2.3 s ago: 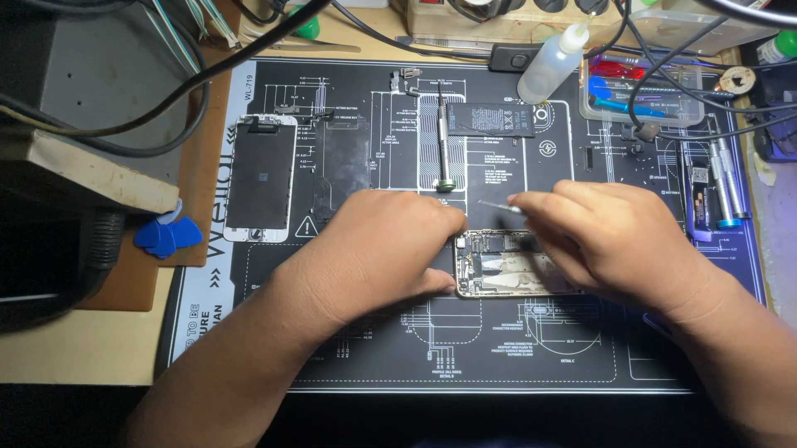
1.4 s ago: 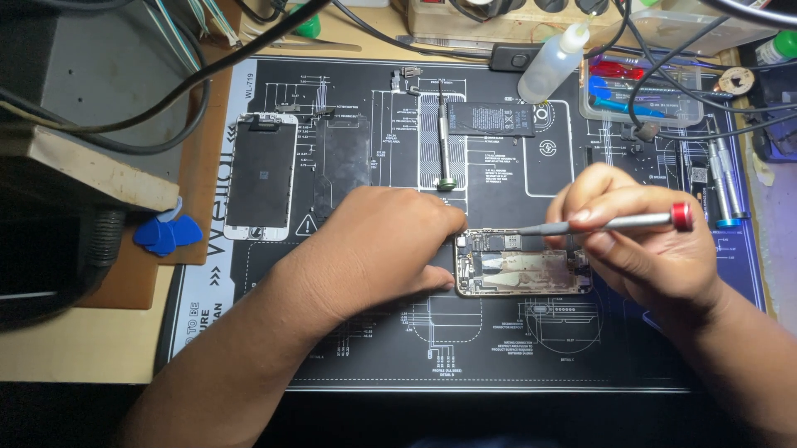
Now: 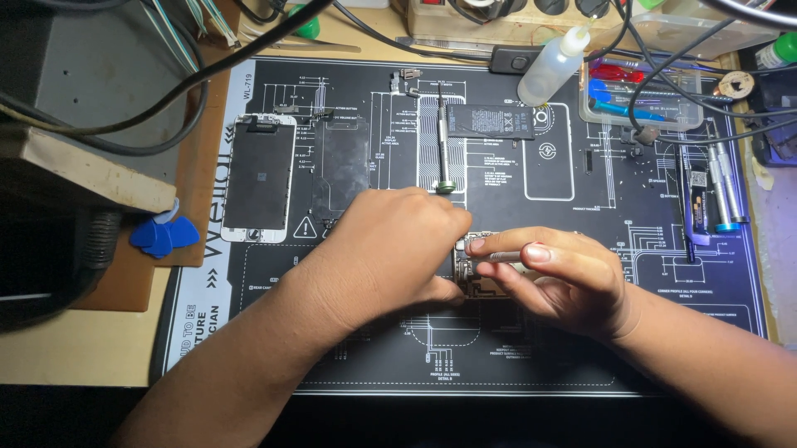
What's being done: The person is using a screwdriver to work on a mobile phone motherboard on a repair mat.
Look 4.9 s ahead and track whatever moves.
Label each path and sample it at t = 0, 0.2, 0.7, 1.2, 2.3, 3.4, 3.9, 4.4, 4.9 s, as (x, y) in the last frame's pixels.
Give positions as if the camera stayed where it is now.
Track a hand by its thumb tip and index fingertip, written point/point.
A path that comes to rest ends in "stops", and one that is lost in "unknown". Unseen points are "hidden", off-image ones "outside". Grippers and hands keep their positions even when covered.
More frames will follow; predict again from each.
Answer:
silver screwdriver with red cap: (508, 256) (508, 255) (507, 253) (509, 251) (505, 254) (503, 268) (501, 258) (511, 240) (600, 149)
left hand: (461, 300)/(442, 246) (462, 300)/(443, 246) (460, 290)/(439, 246) (463, 294)/(439, 246) (407, 288)/(385, 284) (415, 289)/(385, 285) (414, 287)/(384, 285) (410, 280)/(380, 283) (403, 287)/(386, 283)
right hand: (497, 269)/(532, 251) (496, 268)/(533, 250) (491, 268)/(533, 250) (496, 265)/(542, 244) (487, 269)/(518, 249) (480, 285)/(513, 268) (489, 270)/(518, 256) (486, 258)/(540, 214) (564, 172)/(604, 113)

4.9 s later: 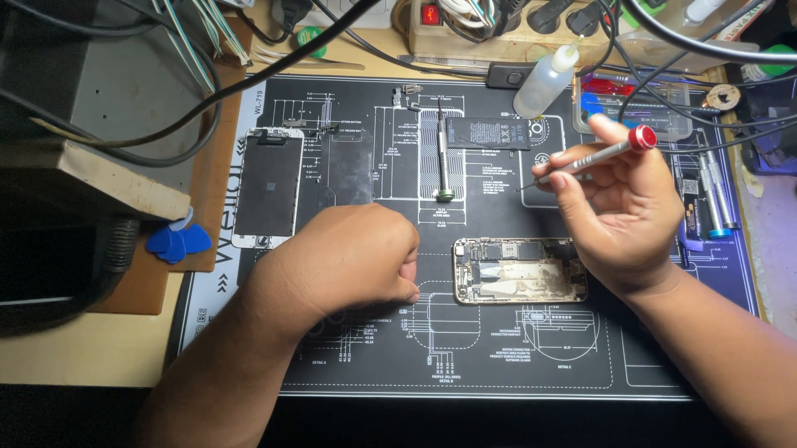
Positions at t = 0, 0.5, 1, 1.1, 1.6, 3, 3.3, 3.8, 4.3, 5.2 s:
silver screwdriver with red cap: (590, 159) (584, 150) (577, 165) (574, 167) (564, 165) (556, 226) (564, 216) (600, 235) (586, 221) (543, 222)
left hand: (405, 293)/(389, 289) (407, 294)/(389, 290) (406, 292)/(390, 290) (405, 292)/(391, 290) (406, 293)/(390, 289) (405, 295)/(389, 289) (405, 293)/(389, 289) (408, 294)/(394, 286) (427, 264)/(433, 255) (456, 254)/(453, 251)
right hand: (558, 181)/(593, 125) (559, 164)/(576, 132) (547, 176)/(565, 159) (543, 180)/(563, 166) (537, 180)/(551, 161) (530, 220)/(519, 209) (534, 213)/(526, 201) (546, 218)/(541, 212) (562, 222)/(556, 211) (530, 239)/(594, 194)

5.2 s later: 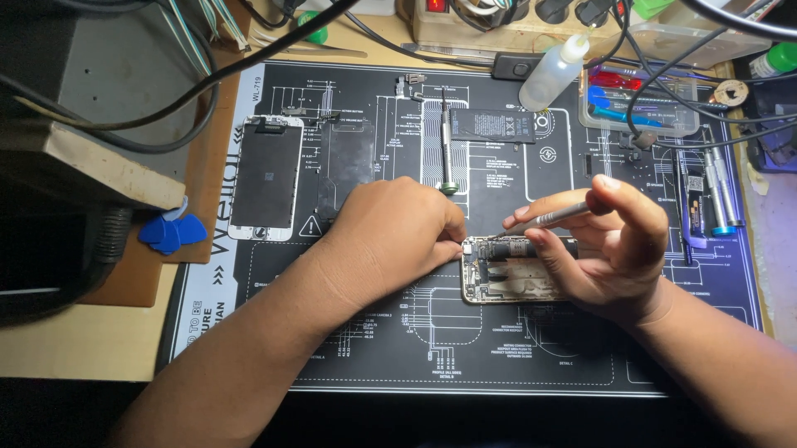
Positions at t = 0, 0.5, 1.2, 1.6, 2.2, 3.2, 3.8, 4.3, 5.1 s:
silver screwdriver with red cap: (550, 217) (544, 229) (522, 237) (512, 245) (500, 255) (507, 256) (514, 244) (524, 224) (502, 243)
right hand: (535, 234)/(606, 187) (526, 247)/(587, 208) (506, 252)/(552, 210) (495, 261)/(533, 225) (490, 268)/(510, 244) (497, 265)/(525, 244) (497, 261)/(535, 224) (513, 243)/(565, 192) (494, 253)/(517, 226)

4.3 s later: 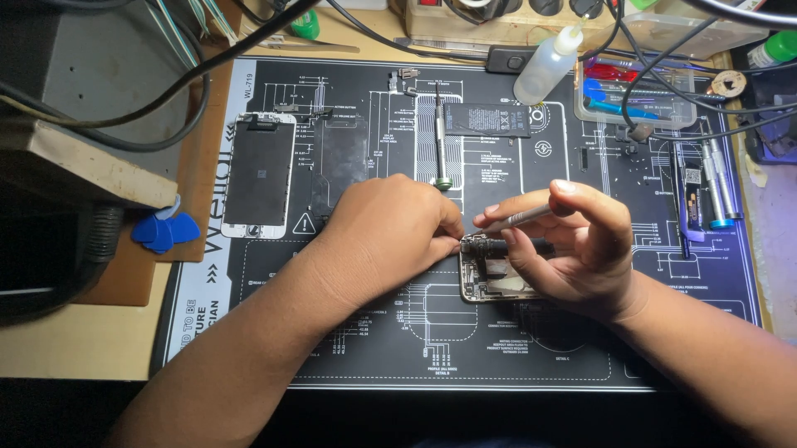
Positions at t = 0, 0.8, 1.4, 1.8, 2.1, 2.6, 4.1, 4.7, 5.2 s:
silver screwdriver with red cap: (518, 218) (496, 237) (495, 236) (501, 231) (504, 229) (506, 225) (529, 211) (551, 173) (538, 182)
left hand: (448, 244)/(454, 239) (448, 244)/(455, 239) (444, 244)/(455, 239) (447, 243)/(455, 238) (446, 246)/(457, 241) (445, 245)/(455, 240) (455, 242)/(454, 242) (433, 197)/(462, 136) (455, 196)/(475, 150)
right hand: (508, 238)/(559, 185) (488, 248)/(510, 220) (477, 254)/(511, 218) (486, 244)/(516, 210) (481, 246)/(519, 204) (499, 240)/(525, 204) (516, 227)/(579, 174) (521, 172)/(520, 162) (511, 182)/(506, 174)

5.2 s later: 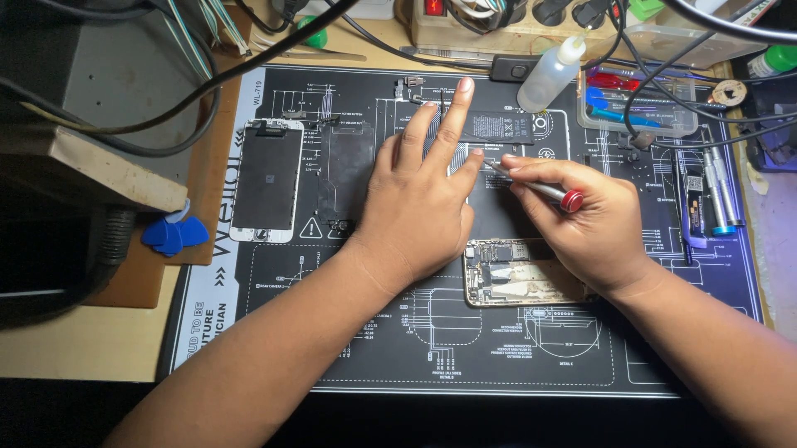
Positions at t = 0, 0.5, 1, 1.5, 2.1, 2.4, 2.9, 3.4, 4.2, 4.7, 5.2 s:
silver screwdriver with red cap: (542, 188) (554, 186) (576, 192) (582, 182) (575, 186) (572, 185) (576, 185) (600, 176) (592, 177) (584, 176) (586, 176)
small metal bracket: (470, 251) (470, 251) (470, 251) hidden hidden hidden hidden hidden hidden hidden (472, 174)
left hand: (459, 201)/(479, 156) (459, 200)/(463, 169) (460, 237)/(461, 239) (471, 251)/(448, 252) (453, 254)/(450, 259) (463, 248)/(441, 258) (472, 250)/(445, 253) (462, 170)/(436, 190) (470, 176)/(450, 186) (465, 188)/(454, 193) (466, 178)/(456, 184)
right hand: (515, 187)/(510, 179) (525, 185)/(523, 176) (553, 208)/(584, 137) (561, 193)/(651, 123) (555, 199)/(638, 123) (554, 198)/(632, 122) (556, 197)/(639, 120) (578, 184)/(675, 120) (571, 187)/(660, 123) (561, 188)/(639, 121) (562, 187)/(640, 124)

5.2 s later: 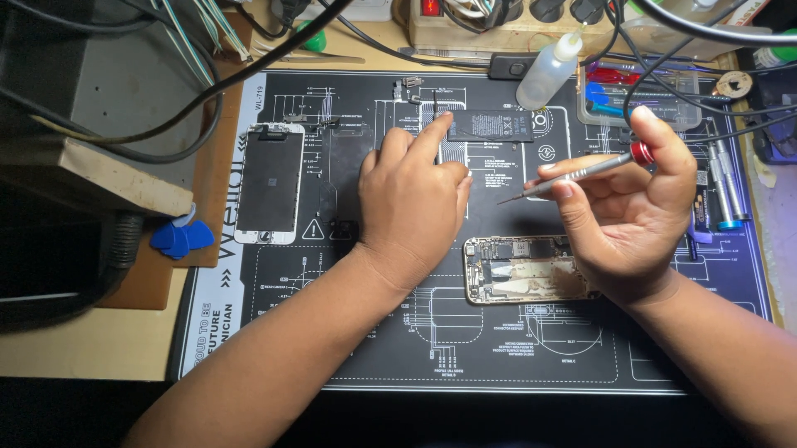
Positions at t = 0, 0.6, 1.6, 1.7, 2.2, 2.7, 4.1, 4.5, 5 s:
silver screwdriver with red cap: (582, 173) (626, 186) (500, 236) (500, 238) (495, 240) (494, 241) (538, 248) stops
left hand: (465, 177)/(455, 183) (474, 210)/(477, 211) (453, 246)/(458, 245) (452, 246)/(456, 247) (454, 244)/(454, 247) (452, 242)/(453, 245) (458, 243)/(463, 253) stops
right hand: (559, 185)/(634, 120) (602, 205)/(645, 149) (499, 249)/(495, 245) (500, 250)/(495, 247) (495, 252)/(496, 245) (496, 252)/(497, 247) (538, 314)/(520, 238) stops

